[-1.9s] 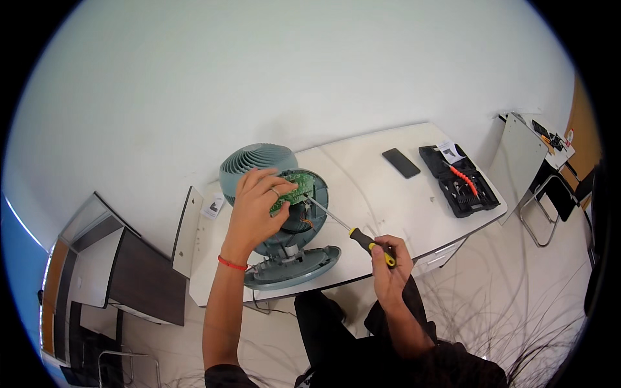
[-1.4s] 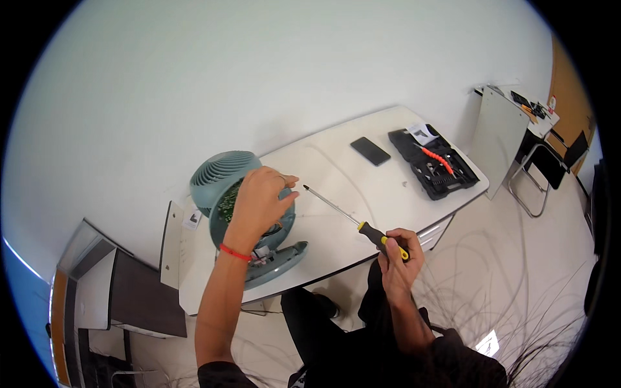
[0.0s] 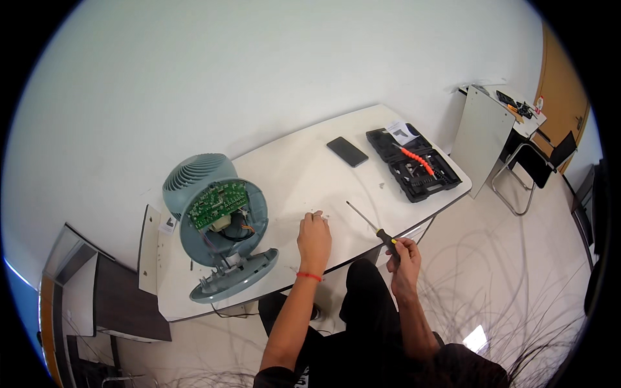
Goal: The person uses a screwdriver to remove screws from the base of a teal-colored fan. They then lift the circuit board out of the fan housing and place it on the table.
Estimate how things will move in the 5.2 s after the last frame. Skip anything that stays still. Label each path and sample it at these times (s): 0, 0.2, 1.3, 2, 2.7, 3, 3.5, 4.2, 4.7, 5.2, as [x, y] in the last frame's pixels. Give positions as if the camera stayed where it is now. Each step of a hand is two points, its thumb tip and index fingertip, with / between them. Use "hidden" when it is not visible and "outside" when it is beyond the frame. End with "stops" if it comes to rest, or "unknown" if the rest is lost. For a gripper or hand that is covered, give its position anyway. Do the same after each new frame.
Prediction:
black and yellow screwdriver: [383, 236] [371, 235] [259, 242] [260, 241] [259, 240] [248, 242] [249, 243] [255, 232] stops
left hand: [322, 220]/[320, 214] [296, 252]/[296, 240] [209, 212]/[201, 194] stops
right hand: [398, 242]/[396, 240] [384, 243]/[381, 235] [271, 259]/[271, 242] [274, 255]/[274, 242] [271, 258]/[275, 242] [258, 267]/[266, 247] [259, 272]/[267, 248] [270, 259]/[277, 235] [274, 260]/[286, 228] [271, 252]/[286, 230]

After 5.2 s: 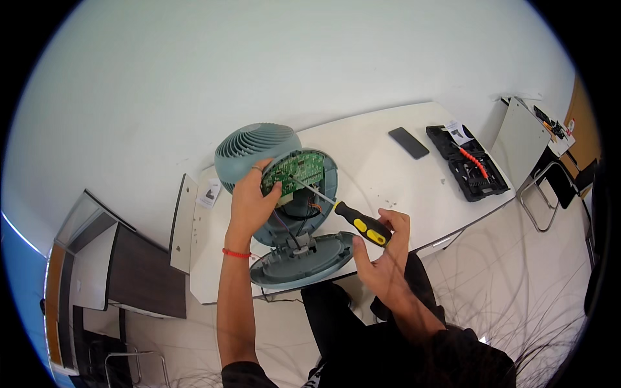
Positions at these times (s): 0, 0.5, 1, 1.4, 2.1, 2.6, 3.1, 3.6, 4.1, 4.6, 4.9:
black and yellow screwdriver: [343, 210] [340, 213] [343, 215] [343, 215] [342, 220] [377, 225] [430, 223] [482, 228] [406, 225] [332, 220] [329, 218]
teal desk fan: [287, 202] [286, 201] [289, 201] [289, 201] [287, 202] [294, 202] [304, 198] [304, 198] [304, 198] [286, 201] [284, 202]
left hand: [278, 182]/[273, 161] [278, 182]/[272, 161] [279, 182]/[272, 161] [279, 182]/[272, 160] [276, 185]/[271, 157] [298, 188]/[304, 169] [351, 176]/[352, 171] [380, 197]/[382, 193] [313, 150]/[313, 143] [255, 195]/[252, 172] [254, 198]/[250, 177]
right hand: [358, 234]/[380, 211] [358, 250]/[375, 216] [358, 243]/[387, 210] [355, 242]/[385, 211] [358, 247]/[365, 226] [392, 252]/[404, 233] [442, 248]/[453, 234] [488, 253]/[496, 243] [422, 246]/[431, 231] [348, 243]/[357, 224] [348, 242]/[357, 222]

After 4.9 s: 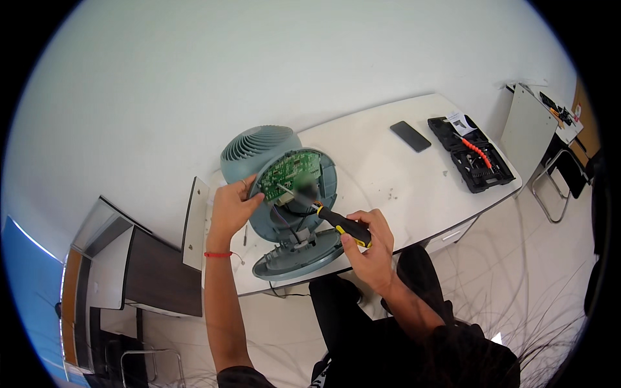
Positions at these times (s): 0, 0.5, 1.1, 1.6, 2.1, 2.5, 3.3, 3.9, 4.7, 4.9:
black and yellow screwdriver: [324, 213] [325, 216] [325, 217] [324, 216] [313, 222] [321, 219] [321, 212] stops
right hand: [343, 236]/[352, 217] [343, 238]/[351, 220] [342, 240]/[350, 221] [342, 240]/[351, 221] [331, 250]/[331, 230] [330, 237]/[343, 223] [336, 236]/[352, 213] [339, 238]/[357, 208] [348, 233]/[368, 200] [343, 228]/[368, 198]

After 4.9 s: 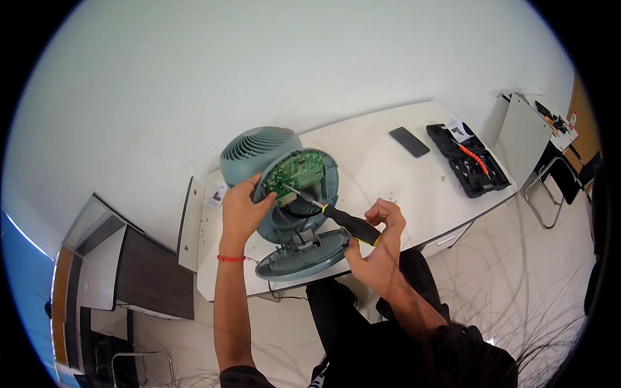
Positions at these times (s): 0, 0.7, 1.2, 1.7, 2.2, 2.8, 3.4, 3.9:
black and yellow screwdriver: [331, 211] [331, 213] [332, 212] [338, 215] [480, 202] [478, 215] [329, 226] [323, 224]
teal desk fan: [287, 200] [288, 200] [288, 200] [290, 199] [299, 193] [299, 193] [292, 199] [286, 201]
left hand: [270, 194]/[260, 175] [271, 194]/[260, 174] [274, 193]/[268, 167] [274, 187]/[276, 181] [376, 174]/[376, 171] [367, 196]/[366, 187] [257, 194]/[252, 170] [270, 198]/[255, 178]
right hand: [348, 229]/[374, 199] [348, 234]/[371, 202] [352, 236]/[359, 217] [359, 239]/[368, 219] [485, 230]/[499, 222] [486, 241]/[499, 232] [346, 248]/[360, 231] [340, 244]/[353, 232]

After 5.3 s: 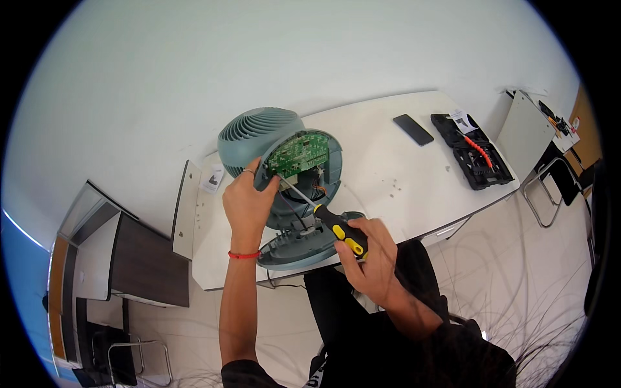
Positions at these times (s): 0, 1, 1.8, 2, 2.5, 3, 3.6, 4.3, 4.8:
black and yellow screwdriver: [322, 213] [326, 209] [331, 202] stops
right hand: [337, 243]/[353, 222] [341, 237]/[354, 214] [352, 229]/[363, 202] [351, 229]/[368, 195] [349, 230]/[366, 199] [349, 231]/[362, 203] [343, 236]/[358, 207] [343, 237]/[362, 204] [350, 229]/[366, 202]

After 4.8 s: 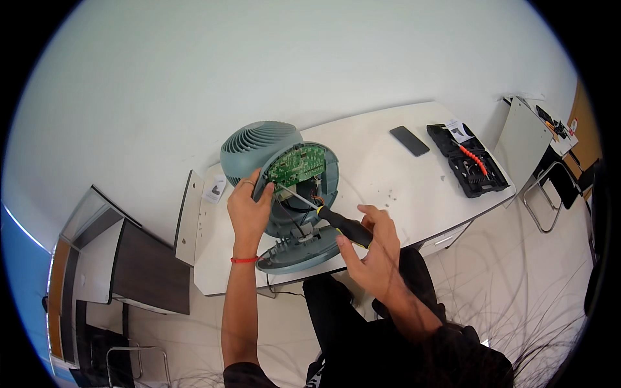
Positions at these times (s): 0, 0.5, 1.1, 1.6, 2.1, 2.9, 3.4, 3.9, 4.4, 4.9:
black and yellow screwdriver: [325, 213] [326, 214] [358, 214] [380, 212] [432, 217] [486, 243] [469, 253] [450, 258] [301, 314] [291, 268]
left hand: [270, 186]/[260, 169] [272, 188]/[272, 179] [270, 186]/[271, 181] [267, 184]/[266, 180] [404, 293]/[406, 285] [379, 312]/[379, 311] [384, 302]/[384, 296] [360, 303]/[361, 297] [310, 377]/[295, 372] outside
right hand: [344, 236]/[359, 210] [350, 241]/[351, 221] [381, 242]/[386, 223] [401, 238]/[407, 221] [439, 236]/[447, 228] [481, 267]/[487, 256] [470, 271]/[461, 247] [453, 276]/[436, 262] [317, 317]/[312, 318] [293, 271]/[294, 275]

